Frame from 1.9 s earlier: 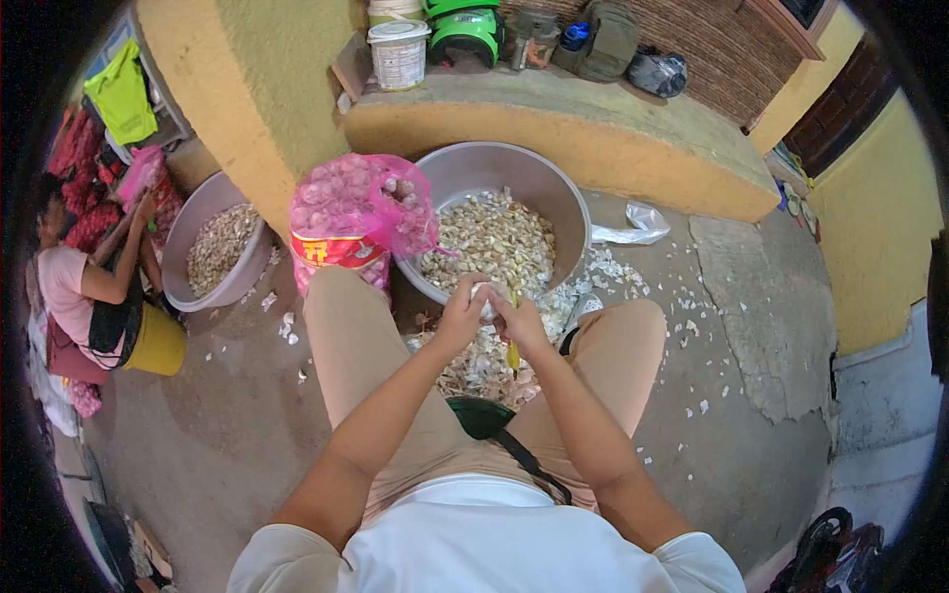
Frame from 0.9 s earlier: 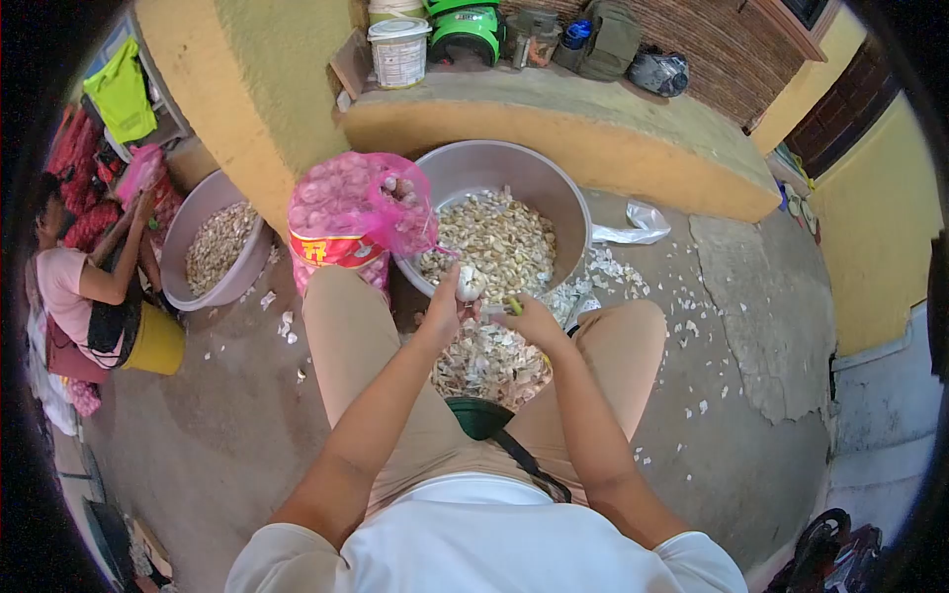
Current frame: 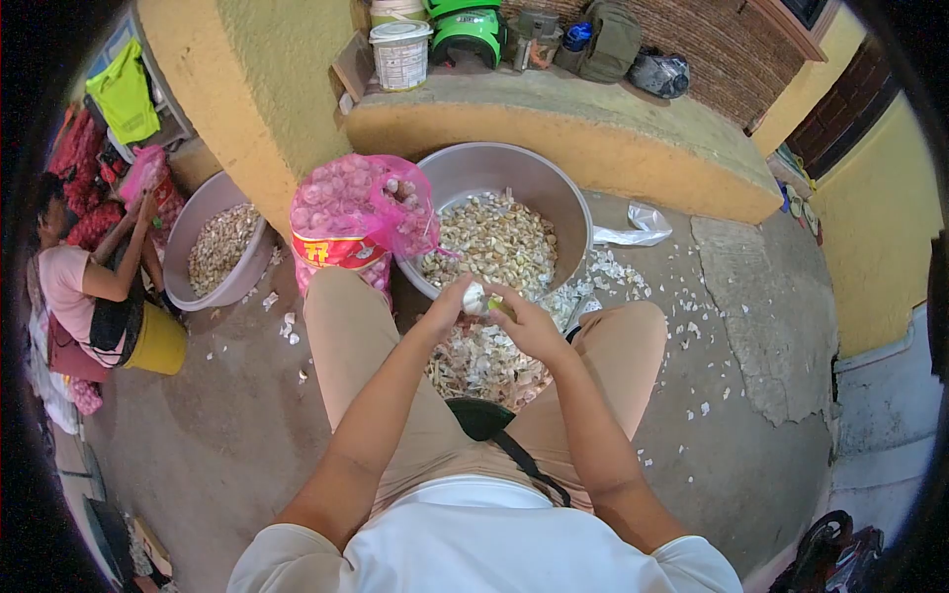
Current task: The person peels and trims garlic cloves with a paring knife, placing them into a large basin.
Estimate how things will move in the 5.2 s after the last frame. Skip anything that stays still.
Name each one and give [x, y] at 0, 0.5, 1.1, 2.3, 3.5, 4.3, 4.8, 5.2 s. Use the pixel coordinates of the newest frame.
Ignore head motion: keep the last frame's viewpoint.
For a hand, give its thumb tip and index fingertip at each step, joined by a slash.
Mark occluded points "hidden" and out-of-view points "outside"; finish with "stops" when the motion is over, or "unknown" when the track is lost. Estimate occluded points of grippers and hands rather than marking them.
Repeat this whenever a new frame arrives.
white garlic bulb: [474, 299] [474, 301] [474, 297] [494, 298] [481, 285] [494, 286] [494, 289] [484, 295]
paring knife with yellow-green handle: [492, 304] [495, 307] [513, 303] [517, 307] [501, 314] [514, 302] [513, 306] [506, 311]
left hand: [468, 272]/[489, 294] [471, 275]/[488, 298] [466, 276]/[485, 279] [494, 292]/[499, 281] [469, 269]/[480, 272] [493, 289]/[490, 270] [496, 295]/[490, 275] [493, 292]/[483, 282]
right hand: [494, 316]/[491, 289] [493, 314]/[489, 289] [512, 301]/[511, 293] [501, 309]/[515, 313] [491, 319]/[513, 328] [498, 306]/[511, 311] [498, 310]/[517, 313] [491, 316]/[513, 315]

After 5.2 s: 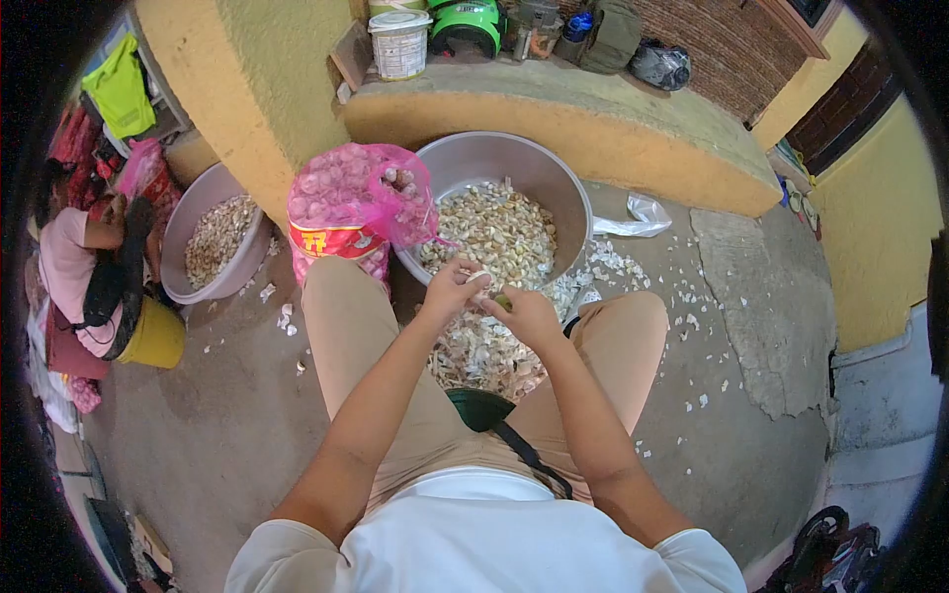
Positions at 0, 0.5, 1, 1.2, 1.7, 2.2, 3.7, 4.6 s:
white garlic bulb: [479, 283] [480, 283] [477, 287] [472, 282] [464, 276] [479, 303] stops
paring knife with yellow-green handle: [501, 299] [499, 301] [493, 311] [487, 318] [512, 299] [498, 310] [492, 312] [490, 316]
left hand: [488, 280]/[478, 270] [489, 284]/[475, 274] [489, 282]/[475, 274] [485, 279]/[474, 276] [474, 264]/[471, 265] [482, 277]/[487, 288] [467, 272]/[474, 283] [474, 278]/[475, 293]
right hand: [486, 305]/[508, 305] [483, 308]/[507, 306] [480, 315]/[504, 319] [476, 330]/[494, 328] [499, 304]/[518, 308] [481, 321]/[501, 317] stops

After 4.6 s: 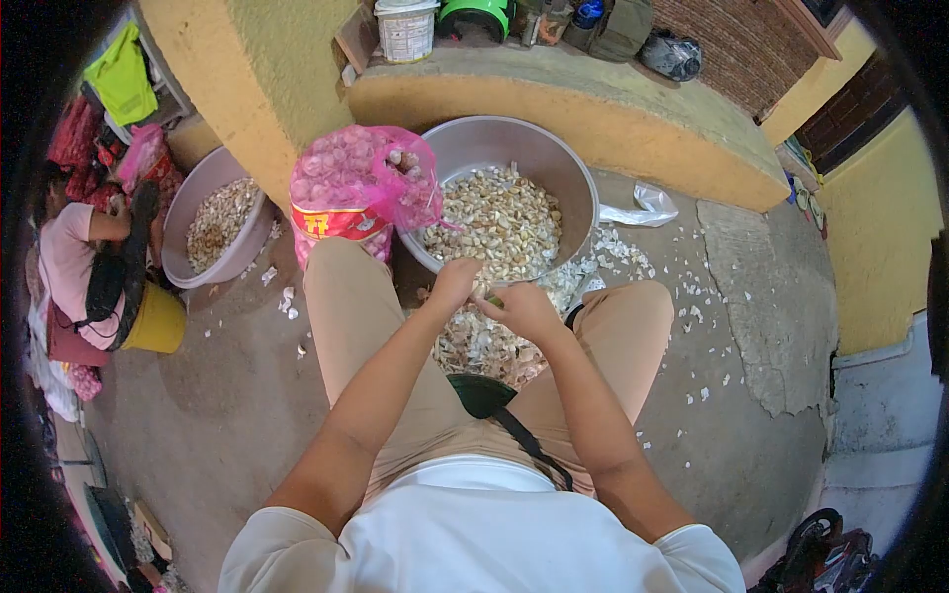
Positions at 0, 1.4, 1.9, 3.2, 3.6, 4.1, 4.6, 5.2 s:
paring knife with yellow-green handle: [494, 301] [489, 302] [490, 297] [488, 297] [490, 298] [491, 298] [494, 290] [505, 285]
left hand: [477, 261]/[479, 277] [465, 257]/[476, 268] [471, 260]/[480, 274] [469, 258]/[481, 275] [471, 262]/[481, 275] [474, 260]/[481, 278] [465, 251]/[475, 256] [469, 250]/[484, 257]
right hand: [480, 307]/[502, 307] [474, 309]/[491, 309] [478, 300]/[498, 296] [474, 303]/[499, 302] [473, 303]/[497, 299] [476, 298]/[501, 305] [472, 296]/[487, 294] [483, 282]/[489, 297]

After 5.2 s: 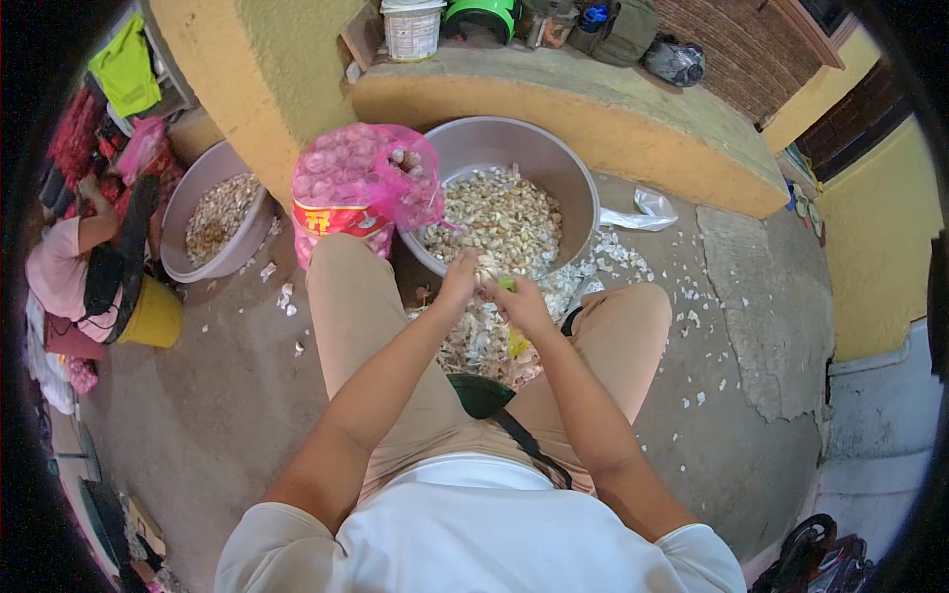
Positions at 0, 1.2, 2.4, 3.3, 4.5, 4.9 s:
white garlic bulb: [485, 270] [503, 263] [499, 264] [486, 261] [493, 266] [494, 267]
paring knife with yellow-green handle: [507, 286] [530, 285] [529, 285] [522, 274] stops
left hand: [472, 251]/[486, 258] [492, 257]/[493, 253] [502, 277]/[499, 251] [500, 281]/[482, 247] [503, 293]/[496, 251] [501, 292]/[496, 252]
right hand: [486, 283]/[491, 298] [506, 270]/[513, 259] [527, 262]/[522, 259] [518, 270]/[518, 261] [507, 270]/[513, 279] [504, 275]/[510, 284]

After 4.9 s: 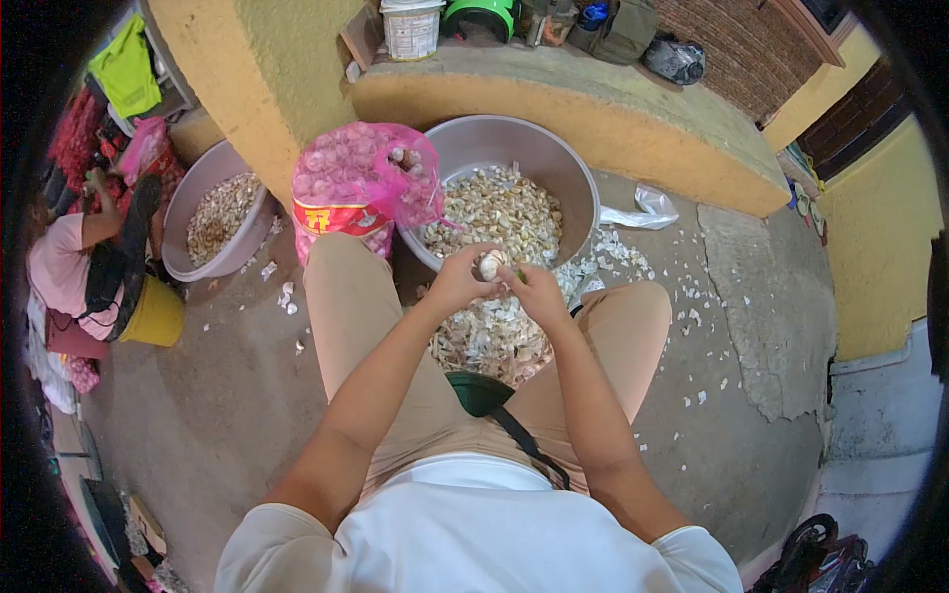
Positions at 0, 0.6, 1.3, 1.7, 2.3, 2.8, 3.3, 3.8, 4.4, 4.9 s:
left hand: [499, 289]/[494, 249] [498, 285]/[494, 248] [499, 287]/[493, 249] [498, 275]/[490, 254] [500, 273]/[493, 235] [504, 271]/[499, 253] [506, 269]/[494, 259] [489, 279]/[488, 267] [490, 275]/[484, 278] [485, 262]/[483, 266]
right hand: [502, 272]/[508, 281] [499, 271]/[510, 280] [503, 269]/[508, 281] [503, 265]/[506, 275] [520, 259]/[513, 262] [510, 261]/[509, 271] [510, 260]/[513, 264] [501, 279]/[505, 258] [503, 278]/[503, 265] [511, 266]/[503, 253]

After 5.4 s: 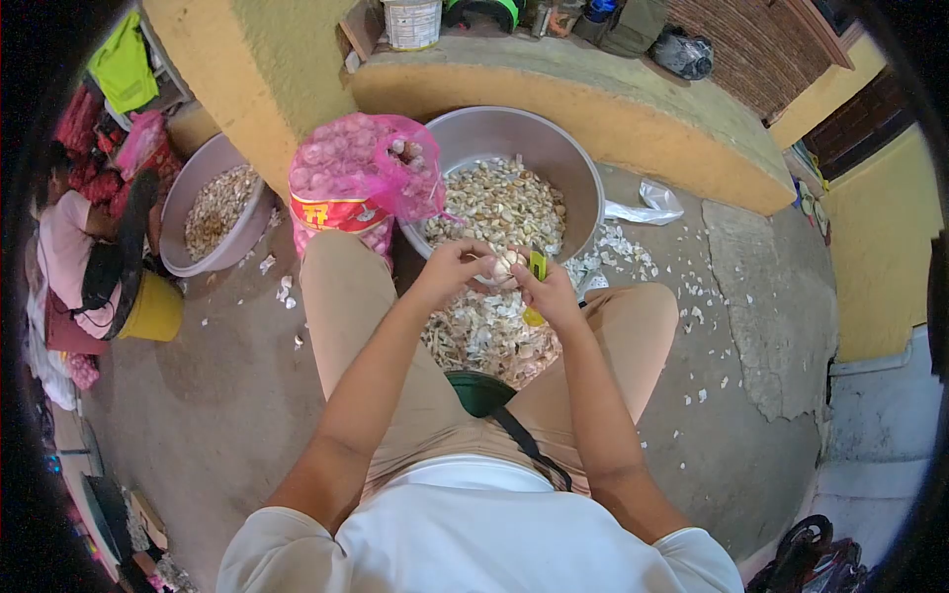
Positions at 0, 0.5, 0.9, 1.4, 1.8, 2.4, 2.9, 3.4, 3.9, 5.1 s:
white garlic bulb: [507, 268] [504, 263] [496, 258] [495, 267] [500, 273] [488, 261] [477, 250] [486, 256] [490, 265] [463, 244]
left hand: [493, 261]/[493, 256] [484, 260]/[483, 250] [504, 268]/[500, 258] [502, 283]/[499, 271] [497, 289]/[503, 276] [482, 260]/[494, 256] [474, 252]/[484, 246] [487, 267]/[487, 252] [486, 284]/[482, 260] [459, 249]/[474, 240]
right hand: [514, 266]/[512, 254] [518, 261]/[514, 249] [512, 260]/[515, 250] [511, 273]/[510, 261] [521, 266]/[511, 267] [540, 250]/[523, 252] [517, 288]/[520, 294] [514, 256]/[515, 255] [497, 275]/[506, 282] [520, 269]/[512, 261]

